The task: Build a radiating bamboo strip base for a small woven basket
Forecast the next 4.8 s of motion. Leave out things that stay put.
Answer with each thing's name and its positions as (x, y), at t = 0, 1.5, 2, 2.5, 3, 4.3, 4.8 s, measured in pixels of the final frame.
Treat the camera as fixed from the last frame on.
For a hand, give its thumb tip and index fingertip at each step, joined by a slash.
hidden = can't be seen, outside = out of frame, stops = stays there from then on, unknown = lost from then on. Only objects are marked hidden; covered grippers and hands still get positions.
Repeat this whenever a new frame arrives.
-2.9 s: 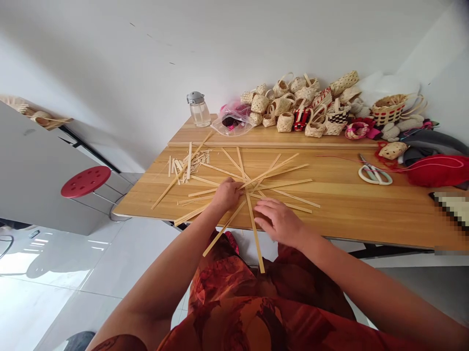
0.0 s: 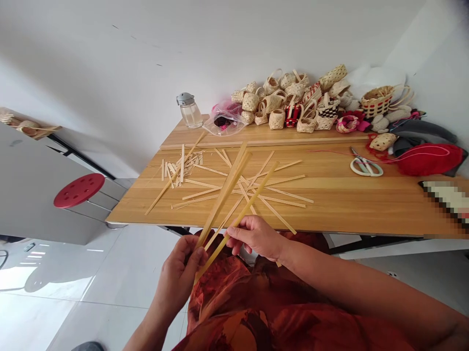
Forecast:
bunch of long bamboo strips: (216, 210) (187, 233) (190, 232) (190, 231) (192, 229) (216, 187) (222, 182)
yellowish bamboo strip: (238, 220) (201, 255) (200, 258) (198, 253) (198, 251) hidden hidden
left hand: (205, 247)/(204, 247) (196, 270)/(194, 275) (197, 271)/(194, 276) (198, 263)/(194, 267) (199, 260)/(195, 263) (226, 187)/(223, 186) (230, 189)/(229, 184)
right hand: (224, 232)/(228, 238) (257, 204)/(255, 208) (253, 211)/(252, 206) (251, 216)/(250, 199) (261, 199)/(258, 195) (260, 236)/(258, 216) (259, 239)/(251, 220)

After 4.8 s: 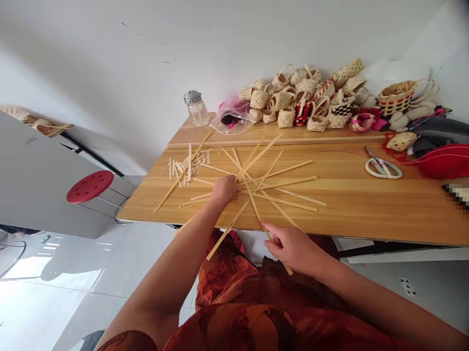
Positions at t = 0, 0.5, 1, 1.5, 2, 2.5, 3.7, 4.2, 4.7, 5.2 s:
bunch of long bamboo strips: (230, 181) (231, 180) (231, 181) (231, 181) (230, 183) (230, 184) (188, 255) (190, 264) stops
yellowish bamboo strip: hidden hidden hidden hidden hidden hidden (201, 255) (203, 262) stops
left hand: (238, 189)/(236, 184) (237, 189)/(237, 183) (237, 189)/(237, 183) (237, 189)/(237, 183) (237, 189)/(237, 184) (238, 189)/(237, 184) (194, 273)/(187, 275) (195, 280)/(189, 281) (197, 282)/(191, 283) (199, 280)/(192, 282)
right hand: (269, 241)/(260, 221) (282, 250)/(268, 228) (284, 238)/(271, 221) (278, 232)/(266, 215) (274, 233)/(266, 215) (275, 229)/(267, 214) (276, 233)/(270, 216) (276, 233)/(270, 216) (275, 231)/(270, 216) (263, 196)/(259, 186)

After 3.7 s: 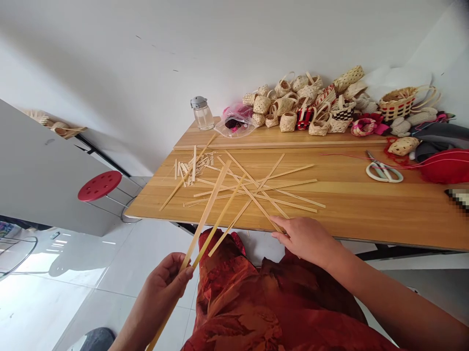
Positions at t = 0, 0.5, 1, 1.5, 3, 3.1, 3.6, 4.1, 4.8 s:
bunch of long bamboo strips: (191, 250) (192, 259) (193, 260) (194, 259) (198, 250) (198, 250) (200, 250) (201, 250) (201, 243)
yellowish bamboo strip: (203, 251) (205, 258) (205, 260) (205, 259) (208, 252) (208, 251) stops
left hand: (196, 266)/(189, 268) (196, 273)/(191, 275) (199, 275)/(193, 277) (200, 273)/(194, 276) (202, 265)/(196, 271) (203, 265)/(196, 271) (204, 266)/(198, 271) (204, 266)/(197, 269) (207, 263)/(199, 265)
right hand: (275, 232)/(270, 216) (276, 232)/(270, 216) (275, 230)/(270, 216) (263, 197)/(260, 187) (254, 197)/(255, 181) stops

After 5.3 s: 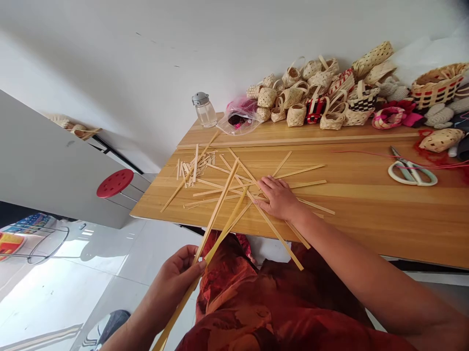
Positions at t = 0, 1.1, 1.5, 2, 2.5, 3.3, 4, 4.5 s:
bunch of long bamboo strips: (202, 246) (232, 200) (234, 193) (233, 193) (234, 194) (238, 197) (240, 200) (215, 199)
yellowish bamboo strip: (210, 255) (225, 220) (226, 216) (227, 217) hidden hidden hidden (240, 206)
left hand: (212, 259)/(205, 258) (236, 204)/(232, 200) (238, 200)/(235, 194) (240, 197)/(237, 193) (234, 198)/(238, 196) (241, 202)/(241, 199) (243, 203)/(244, 205) (218, 206)/(219, 200)

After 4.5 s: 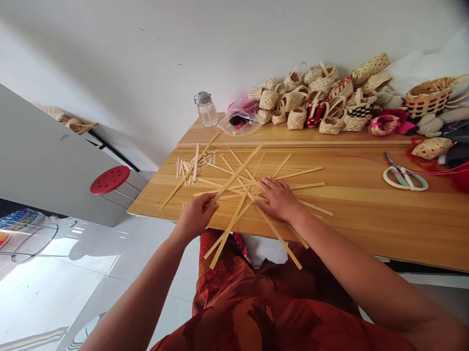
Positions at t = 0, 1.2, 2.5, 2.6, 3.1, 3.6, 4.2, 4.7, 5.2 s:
bunch of long bamboo strips: (216, 198) (205, 221) (198, 216) (198, 214) (200, 219) (199, 222) stops
left hand: (219, 205)/(219, 199) (205, 233)/(203, 231) (200, 222)/(198, 220) (200, 220)/(198, 218) (205, 222)/(204, 220) (204, 220)/(201, 221) (203, 222)/(199, 223) (204, 222)/(199, 223) (201, 221)/(196, 221)

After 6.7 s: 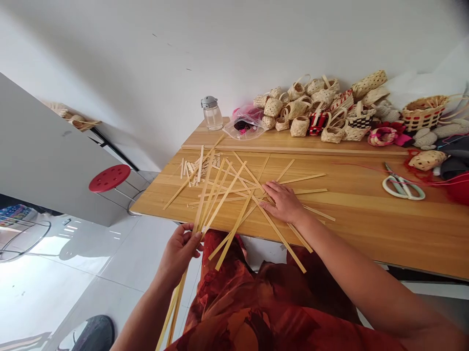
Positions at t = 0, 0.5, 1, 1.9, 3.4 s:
bunch of long bamboo strips: (198, 230) (183, 249) (190, 246) (190, 241) (247, 192)
left hand: (202, 231)/(197, 229) (191, 252)/(185, 246) (197, 252)/(191, 241) (197, 243)/(194, 238) (243, 208)/(237, 205)

